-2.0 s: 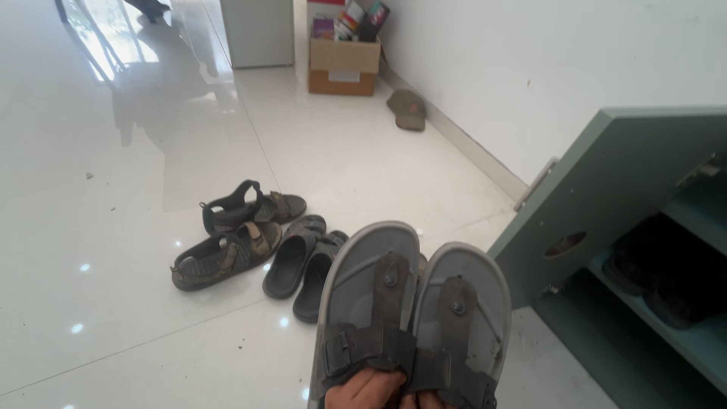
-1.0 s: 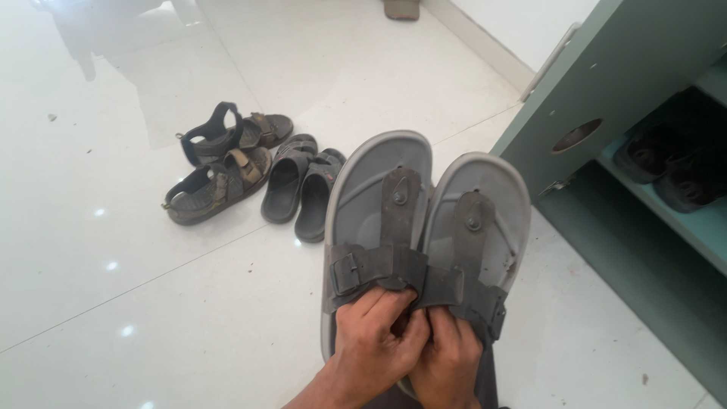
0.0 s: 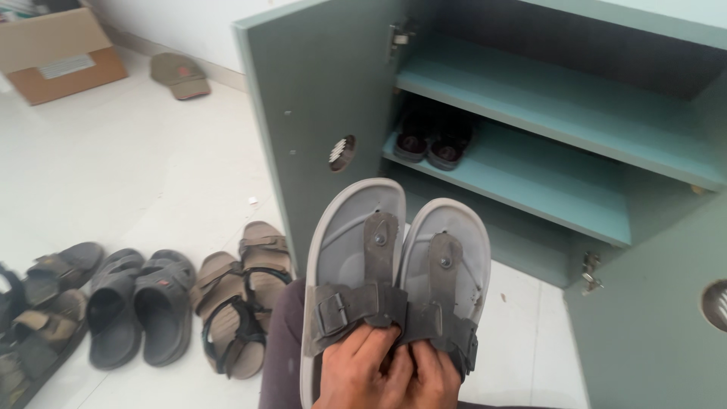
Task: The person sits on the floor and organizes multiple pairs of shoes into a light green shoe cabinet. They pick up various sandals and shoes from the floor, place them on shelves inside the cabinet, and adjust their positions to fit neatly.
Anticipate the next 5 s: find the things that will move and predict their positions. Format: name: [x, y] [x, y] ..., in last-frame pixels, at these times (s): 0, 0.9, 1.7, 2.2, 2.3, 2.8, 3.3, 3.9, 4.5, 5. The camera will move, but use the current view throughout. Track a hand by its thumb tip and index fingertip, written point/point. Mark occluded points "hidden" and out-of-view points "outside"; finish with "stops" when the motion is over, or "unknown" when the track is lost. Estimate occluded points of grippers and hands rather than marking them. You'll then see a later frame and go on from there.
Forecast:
gray buckled thong sandal: [356, 284] [471, 243] [506, 191] [503, 172] [501, 171] [498, 171] [500, 170] [506, 172] [499, 172] [499, 172]
gray buckled thong sandal: [443, 301] [557, 244] [576, 179] [569, 170] [567, 169] [567, 169] [567, 170] [559, 177] [554, 171] [552, 170]
left hand: [402, 348]/[397, 331] [514, 260]/[513, 253] [545, 194]/[547, 192] [550, 176]/[551, 173] [550, 173]/[552, 167] [552, 165]/[552, 163] [545, 171]/[544, 172] [519, 196]/[526, 178] [489, 220]/[497, 196] [499, 219]/[500, 196]
right hand: [394, 349]/[410, 322] [506, 271]/[512, 270] [541, 200]/[548, 199] [546, 178]/[552, 179] [545, 176]/[550, 176] [551, 171]/[550, 172] [552, 171]/[548, 176] [545, 176]/[558, 172] [543, 187]/[561, 179] [541, 191]/[559, 184]

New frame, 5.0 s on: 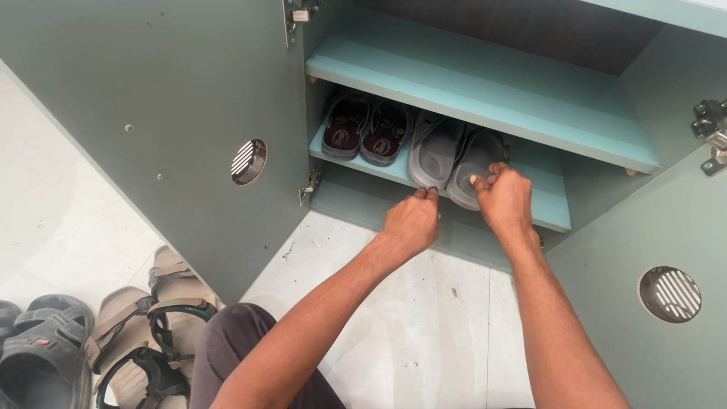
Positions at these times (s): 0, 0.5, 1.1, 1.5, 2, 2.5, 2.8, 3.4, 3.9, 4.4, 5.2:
light green cabinet door: [193, 125] [193, 125] [383, 114] [382, 107] [382, 106] [374, 111] [372, 117] [351, 147] [289, 162] [257, 162] [266, 162]
tan strapped sandal: [127, 350] [127, 350] [127, 350] [127, 350] [127, 350] [127, 350] [127, 350] [127, 350] [127, 350] [127, 350] [195, 304]
left hand: [430, 217]/[429, 189] [438, 216]/[432, 191] [453, 231]/[458, 206] [425, 230]/[420, 194] [428, 230]/[422, 195] [425, 248]/[422, 216] [422, 267]/[415, 234] [401, 331]/[393, 285] [370, 336]/[366, 306] [329, 341]/[318, 328] [237, 315]/[223, 289]
right hand: [473, 179]/[492, 167] [468, 180]/[486, 168] [476, 190]/[492, 178] [470, 190]/[489, 176] [443, 175]/[454, 142] [432, 174]/[440, 162] [422, 186]/[431, 179] [386, 233]/[394, 219] [292, 270]/[304, 247] [263, 275]/[278, 255] [271, 325]/[298, 314]

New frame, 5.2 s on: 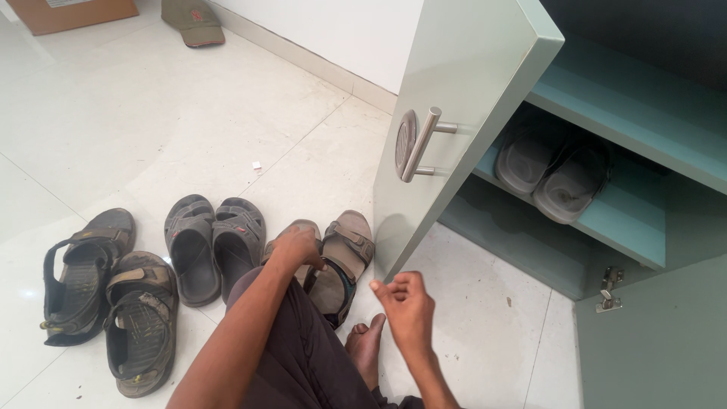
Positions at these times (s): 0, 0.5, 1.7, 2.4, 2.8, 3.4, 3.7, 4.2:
tan strapped sandal: [340, 267] [338, 265] [339, 265] [354, 301] [405, 353] [474, 308] [465, 261] [454, 249]
tan strapped sandal: [292, 250] [287, 250] [291, 250] [296, 251] [302, 253] [304, 257] [301, 261] [293, 268]
left hand: [322, 271]/[311, 245] [306, 278]/[302, 241] [302, 266]/[301, 245] [305, 261]/[306, 248] [305, 258]/[306, 250] [305, 253]/[307, 251] [309, 248]/[311, 248] [310, 247]/[313, 250]
right hand: [373, 284]/[394, 281] [325, 298]/[353, 285] [354, 295]/[355, 279] [393, 329]/[385, 308] [472, 396]/[462, 369] [511, 342]/[520, 323] [488, 288]/[493, 274] [478, 239]/[481, 227]

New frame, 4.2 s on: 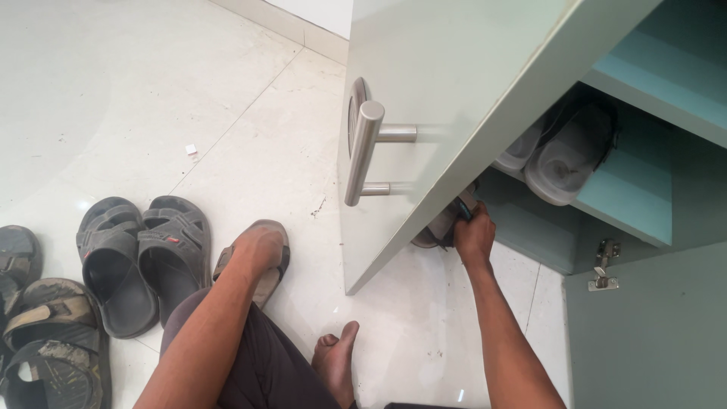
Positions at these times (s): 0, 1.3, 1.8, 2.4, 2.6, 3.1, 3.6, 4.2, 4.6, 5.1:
tan strapped sandal: [443, 224] [465, 218] [505, 207] [511, 243] [501, 242] [494, 240] [493, 239] [494, 213] [486, 200] [478, 177]
tan strapped sandal: [256, 270] [390, 359] [484, 303] [452, 247] [452, 241] [448, 244] [454, 235] [458, 197] [449, 160] [446, 146]
left hand: [268, 248]/[273, 250] [424, 406]/[427, 390] [499, 285]/[499, 271] [469, 229]/[466, 203] [468, 216]/[471, 194] [445, 254]/[420, 207] [450, 297]/[409, 247] [458, 231]/[423, 198] [454, 189]/[423, 159] [447, 163]/[425, 133]
right hand: [466, 222]/[469, 206] [489, 241]/[490, 224] [523, 246]/[519, 237] [541, 266]/[540, 244] [529, 268]/[528, 247] [520, 275]/[519, 252] [512, 276]/[513, 251] [521, 233]/[520, 209] [518, 209]/[517, 186] [503, 185]/[504, 175]

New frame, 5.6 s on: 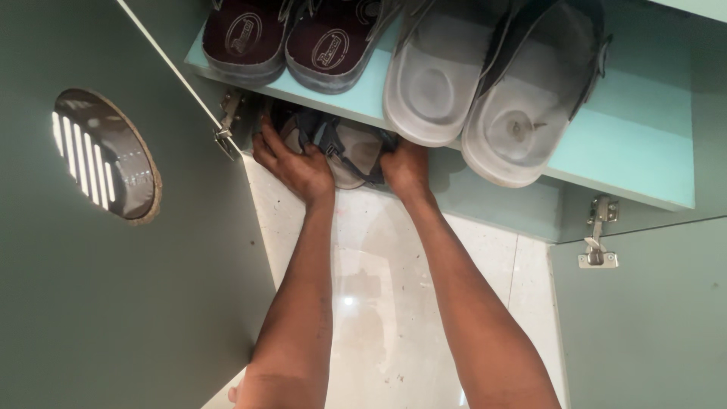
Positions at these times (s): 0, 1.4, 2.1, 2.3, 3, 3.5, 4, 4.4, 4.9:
tan strapped sandal: [358, 150] [339, 153] [334, 159] [331, 158] [320, 149] stops
tan strapped sandal: [298, 132] [287, 139] [275, 145] [272, 144] [261, 142] stops
left hand: [309, 152]/[263, 118] [306, 158]/[256, 133] [286, 179]/[261, 145] [282, 180]/[263, 147] [295, 203]/[242, 165] [227, 336]/[187, 266] outside outside outside
right hand: [390, 155]/[398, 133] [361, 165]/[369, 132] [355, 173]/[370, 138] [353, 173]/[367, 137] [311, 186]/[345, 147] [220, 272]/[245, 209] outside outside outside

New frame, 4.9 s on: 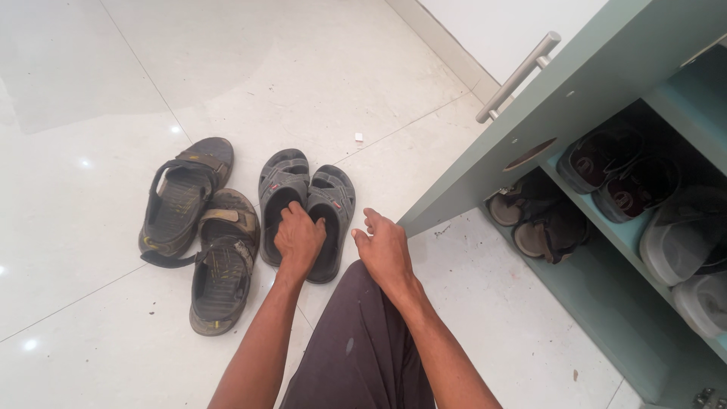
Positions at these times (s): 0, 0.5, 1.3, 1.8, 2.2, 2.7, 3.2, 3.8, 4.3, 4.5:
gray cross-strap slide: [283, 204] [281, 202] [274, 193] [349, 281] [490, 330] [551, 346] [593, 321] [608, 297] [610, 311] [605, 313]
gray cross-strap slide: [328, 222] [324, 221] [357, 214] [438, 314] [548, 380] [571, 405] [611, 375] [626, 348] [621, 350] [617, 351]
left hand: [324, 221]/[300, 214] [309, 212]/[298, 212] [338, 226]/[305, 214] [415, 327]/[388, 294] [540, 382]/[515, 370] [582, 381]/[560, 372] [616, 350]/[602, 339] [651, 316]/[643, 316] [663, 322]/[659, 318] [659, 321]/[654, 320]
right hand: [355, 231]/[368, 208] [352, 232]/[366, 211] [375, 230]/[381, 178] [465, 348]/[487, 291] outside/[604, 372] outside/[624, 402] [628, 394]/[664, 379] [664, 354]/[690, 349] [667, 343]/[676, 339] [663, 341]/[673, 337]

